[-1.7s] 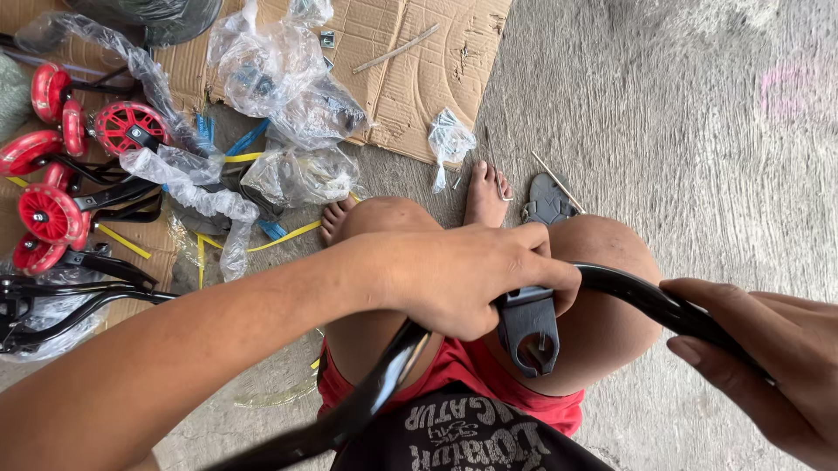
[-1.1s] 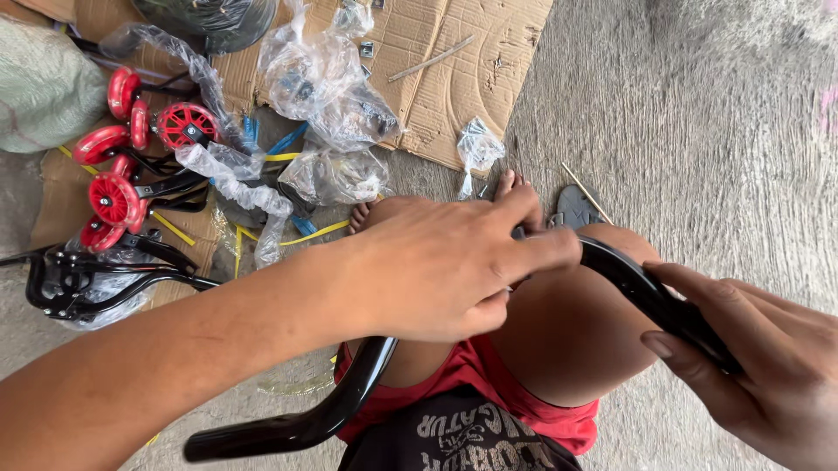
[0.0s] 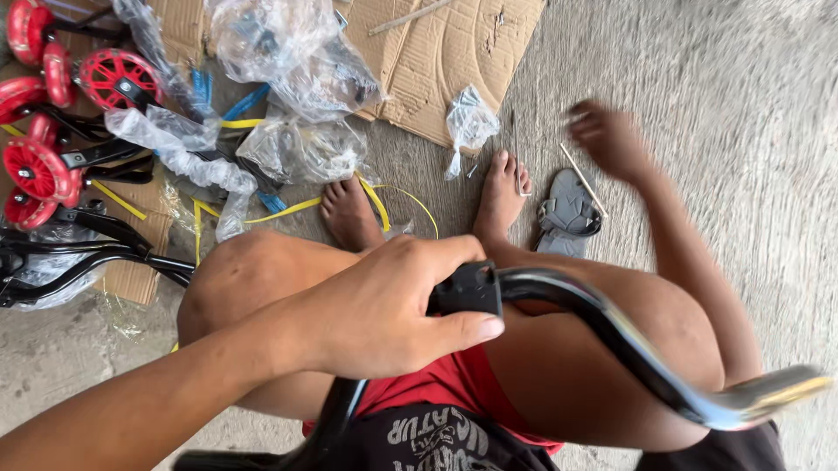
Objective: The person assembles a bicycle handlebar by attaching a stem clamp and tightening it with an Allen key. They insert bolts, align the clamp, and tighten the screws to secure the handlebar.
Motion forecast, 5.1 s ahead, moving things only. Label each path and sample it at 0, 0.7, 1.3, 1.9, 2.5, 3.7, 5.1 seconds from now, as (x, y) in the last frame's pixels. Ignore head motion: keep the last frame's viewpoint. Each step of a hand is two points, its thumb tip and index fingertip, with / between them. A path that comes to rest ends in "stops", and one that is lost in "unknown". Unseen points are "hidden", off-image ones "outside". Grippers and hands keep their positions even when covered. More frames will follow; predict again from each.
black curved handlebar: (469, 288) (465, 226) (465, 303) (444, 282) (446, 232) (435, 255) (438, 258)
black square clamp faceplate: (466, 290) (465, 227) (465, 301) (444, 280) (445, 235) (435, 258) (437, 259)
silver bolt: hidden hidden (466, 332) (443, 305) (459, 258) (445, 281) (446, 283)
silver bolt: hidden hidden hidden hidden hidden (506, 118) (452, 242)
left hand: (494, 330)/(469, 300) (474, 255)/(456, 241) (449, 318)/(462, 299) (434, 294)/(449, 281) (429, 251)/(436, 247) (425, 271)/(432, 249) (415, 276)/(432, 240)
right hand: (551, 119)/(543, 98) (448, 134)/(445, 119) (493, 368)/(477, 339) (483, 343)/(471, 314) (469, 107)/(467, 107) (512, 107)/(494, 111) (486, 200)/(487, 182)

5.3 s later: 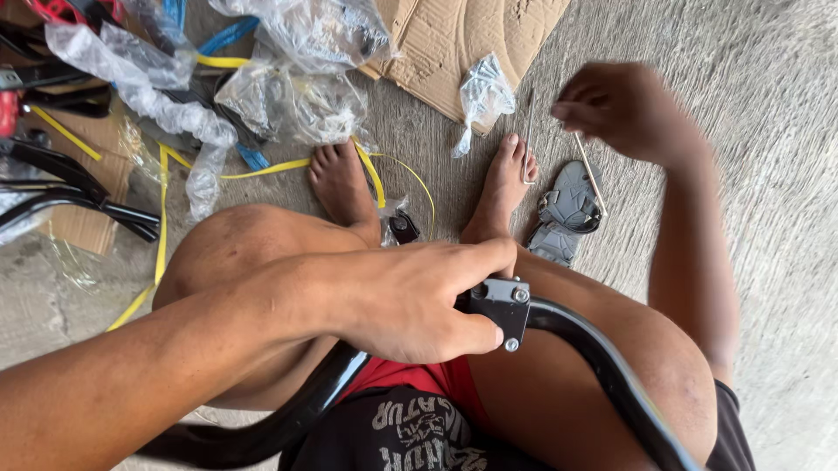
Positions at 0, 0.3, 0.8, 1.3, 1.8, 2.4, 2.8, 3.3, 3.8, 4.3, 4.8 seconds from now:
black curved handlebar: (500, 310) (515, 306) (525, 302) (506, 301) (496, 306) (477, 309) (456, 324) (440, 341) (445, 353) (438, 353) (448, 355)
black square clamp faceplate: (499, 313) (515, 309) (525, 304) (506, 304) (496, 308) (477, 312) (456, 325) (440, 342) (445, 354) (441, 357) (454, 376)
silver bolt: (512, 344) (529, 340) (541, 337) (521, 334) (511, 340) (492, 343) (469, 358) (450, 375) (458, 389) (449, 388) (459, 388)
silver bolt: (521, 294) (539, 289) (547, 288) (527, 288) (518, 293) (499, 295) (478, 309) (462, 326) (470, 339) hidden hidden
silver bolt: hidden hidden hidden hidden hidden hidden hidden (493, 119) (452, 308) hidden hidden
left hand: (489, 338)/(492, 300) (508, 330)/(506, 285) (520, 328)/(525, 271) (500, 325)/(508, 276) (495, 329)/(507, 278) (472, 333)/(485, 281) (449, 353)/(457, 298) (424, 370)/(430, 311) (434, 394)/(460, 309) (424, 399)/(426, 323) (432, 398)/(425, 331)
right hand: (548, 118)/(552, 111) (513, 104)/(524, 101) (510, 75)/(520, 59) (495, 91)/(504, 81) (485, 86)/(493, 78) (485, 88)/(485, 79) (469, 103)/(478, 100) (493, 122)/(502, 109) (448, 318)/(421, 306) (424, 396)/(424, 358) (424, 415)/(397, 371)

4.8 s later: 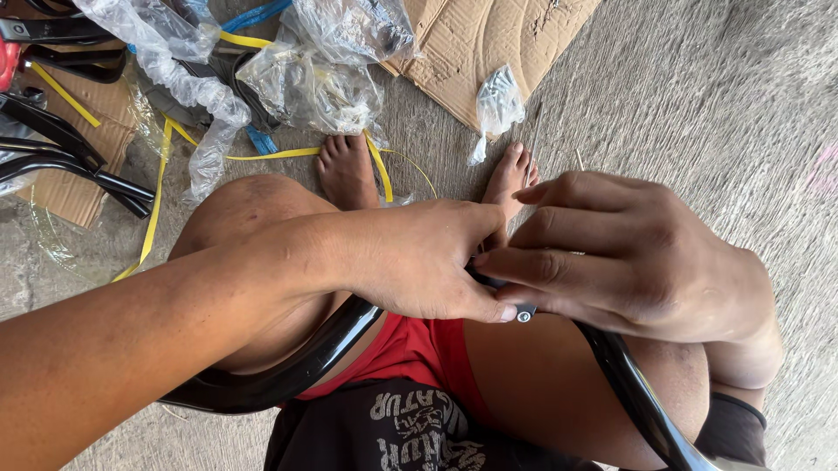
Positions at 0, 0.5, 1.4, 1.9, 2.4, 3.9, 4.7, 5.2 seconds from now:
black curved handlebar: (513, 285) (518, 283) (533, 257) (543, 249) (516, 258) (483, 290) (480, 303) (479, 306)
black square clamp faceplate: (519, 305) (524, 303) (532, 259) (542, 252) (514, 262) (481, 291) (481, 303) (482, 301)
silver bolt: (524, 317) (529, 316) (546, 289) (558, 284) (531, 293) (492, 323) hidden hidden
silver bolt: hidden hidden (553, 245) (563, 236) (538, 244) (506, 273) (504, 289) (509, 305)
silver bolt: hidden hidden (513, 232) (524, 225) hidden (467, 262) (467, 276) (467, 282)
silver bolt: hidden hidden hidden hidden hidden (589, 233) (442, 361) (437, 344)
left hand: (503, 320)/(485, 269) (512, 316)/(494, 269) (532, 247)/(515, 266) (540, 234)/(543, 255) (506, 238)/(510, 254) (468, 293)/(452, 296) (479, 308)/(471, 308) (470, 315)/(461, 323)
right hand: (517, 316)/(498, 267) (534, 311)/(500, 253) (524, 94)/(528, 86) (529, 85)/(544, 60) (510, 98)/(520, 93) (581, 230)/(590, 223) (470, 407)/(457, 369) (462, 385)/(441, 366)

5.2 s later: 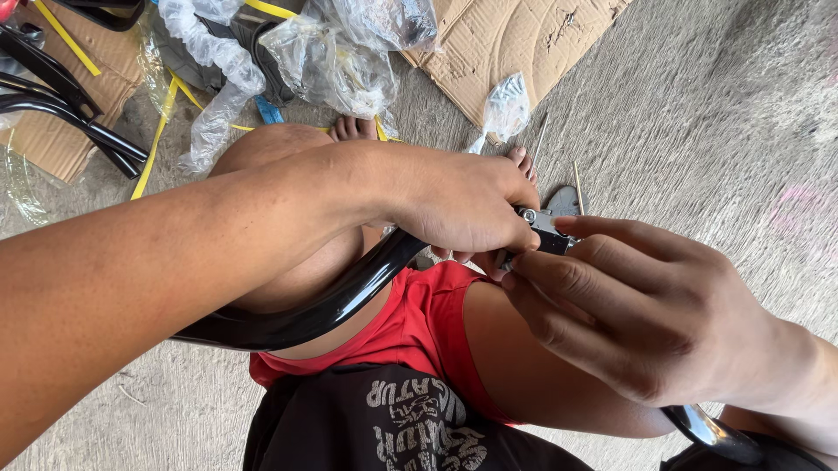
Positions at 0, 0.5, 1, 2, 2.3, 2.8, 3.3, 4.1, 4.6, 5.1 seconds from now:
black curved handlebar: (540, 241) (527, 248) (524, 268) (539, 339) (535, 337) (519, 343) (520, 229) (528, 17) (510, 8) (515, 23)
black square clamp faceplate: (543, 235) (528, 249) (523, 273) (543, 353) (537, 343) (515, 335) (505, 222) (507, 0) outside (494, 9)
silver bolt: hidden (536, 277) (526, 301) (547, 361) (536, 354) (518, 347) hidden hidden hidden hidden
silver bolt: (572, 239) (554, 230) (544, 260) hidden hidden hidden hidden hidden hidden hidden
silver bolt: (529, 216) (520, 219) (510, 251) hidden hidden hidden hidden hidden hidden hidden
silver bolt: (508, 263) (502, 269) (496, 293) hidden hidden hidden hidden hidden hidden hidden
left hand: (533, 246)/(514, 261) (518, 249)/(500, 259) (502, 275)/(513, 258) (539, 345)/(567, 319) (522, 376)/(543, 290) (480, 357)/(516, 314) (521, 260)/(511, 225) (548, 52)/(558, 1) (529, 50)/outside (531, 69)/(547, 10)
right hand: (531, 306)/(514, 283) (618, 324)/(600, 272) (648, 429)/(663, 352) (660, 460)/(664, 387) (664, 461)/(664, 389) (654, 423)/(657, 364) (828, 270)/outside (462, 191)/(458, 181) (461, 214)/(437, 202) (444, 212)/(424, 209)

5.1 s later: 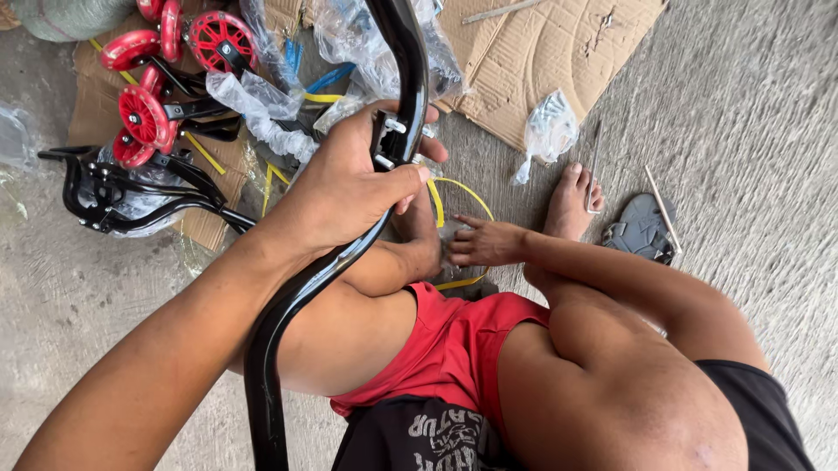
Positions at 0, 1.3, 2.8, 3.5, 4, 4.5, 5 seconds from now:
black curved handlebar: (403, 141) (359, 228) (347, 283) (352, 316) (349, 302) (365, 276) (372, 287)
black square clamp faceplate: (381, 139) (341, 224) (320, 282) (335, 300) (338, 288) hidden hidden
black stem clamp body: hidden outside (483, 371) (356, 449) (330, 450) (336, 436) (340, 447)
left hand: (423, 174)/(435, 120) (368, 270)/(370, 223) (371, 309)/(389, 246) (336, 344)/(393, 279) (314, 279)/(363, 304) (331, 271)/(390, 260) (335, 281)/(378, 269)
right hand: (459, 259)/(441, 258) outside/(432, 396) (498, 384)/(524, 347) (417, 392)/(428, 376) (407, 390)/(423, 367) (407, 380)/(421, 366) (409, 378)/(427, 367)

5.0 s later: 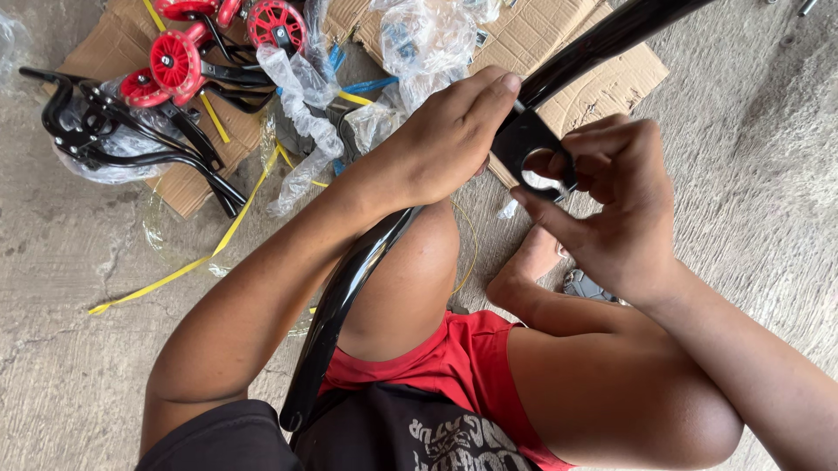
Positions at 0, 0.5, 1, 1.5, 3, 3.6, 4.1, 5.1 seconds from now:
black curved handlebar: (511, 113) (518, 111) (529, 124) (536, 122) (531, 115) (526, 110) (525, 117) (526, 122)
black square clamp faceplate: hidden hidden (533, 135) (538, 132) (525, 113) (527, 113) (524, 118) (528, 121)
black stem clamp body: (534, 153) (545, 165) (545, 168) (547, 163) hidden hidden hidden hidden
silver bolt: hidden hidden hidden hidden (554, 134) (555, 133) (533, 125) (540, 139)
left hand: (508, 78)/(503, 116) (537, 94)/(514, 110) (535, 175)/(522, 62) (519, 161)/(537, 43) (522, 169)/(496, 92) (511, 170)/(503, 76) (503, 173)/(496, 79) (510, 173)/(495, 99)
right hand: (521, 197)/(573, 148) (514, 202)/(577, 148) (511, 205)/(535, 152) (518, 190)/(518, 147) (521, 183)/(528, 129) (522, 282)/(513, 243) (548, 157)/(544, 117) (561, 163)/(561, 133)

